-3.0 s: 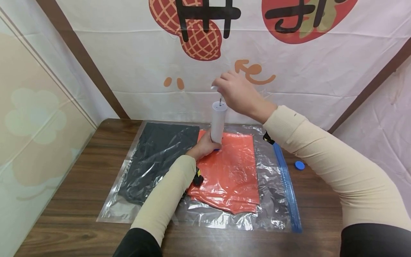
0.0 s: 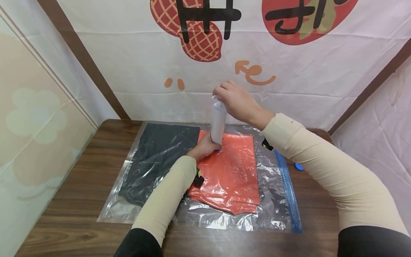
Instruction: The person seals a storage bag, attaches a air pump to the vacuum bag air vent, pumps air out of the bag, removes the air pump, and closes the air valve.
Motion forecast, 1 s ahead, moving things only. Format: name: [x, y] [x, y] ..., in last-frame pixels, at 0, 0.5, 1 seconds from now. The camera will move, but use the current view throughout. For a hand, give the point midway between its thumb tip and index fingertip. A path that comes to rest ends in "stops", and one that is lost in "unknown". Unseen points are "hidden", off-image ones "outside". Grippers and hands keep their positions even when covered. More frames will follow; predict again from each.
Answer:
right hand: [208, 98] [211, 58] [211, 51]

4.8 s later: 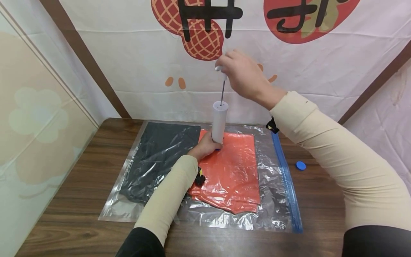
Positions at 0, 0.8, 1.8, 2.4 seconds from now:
right hand: [211, 69] [208, 69] [209, 94] [213, 47]

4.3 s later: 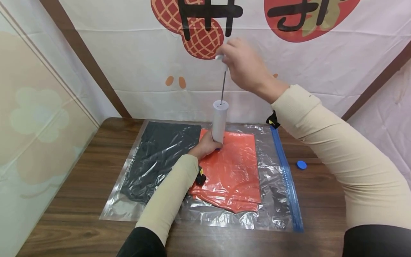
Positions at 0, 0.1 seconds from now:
right hand: [211, 57] [211, 49]

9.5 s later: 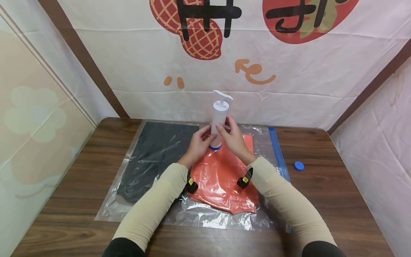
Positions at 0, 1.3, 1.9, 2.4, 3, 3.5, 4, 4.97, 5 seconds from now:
white hand air pump: [218, 122] [218, 122] [217, 121] [218, 121] [217, 121] [217, 122] [217, 122] [235, 115] [237, 115]
right hand: [210, 119] [210, 119] [211, 120] [209, 119] [208, 122] [211, 119] [209, 121] [226, 112] [228, 112]

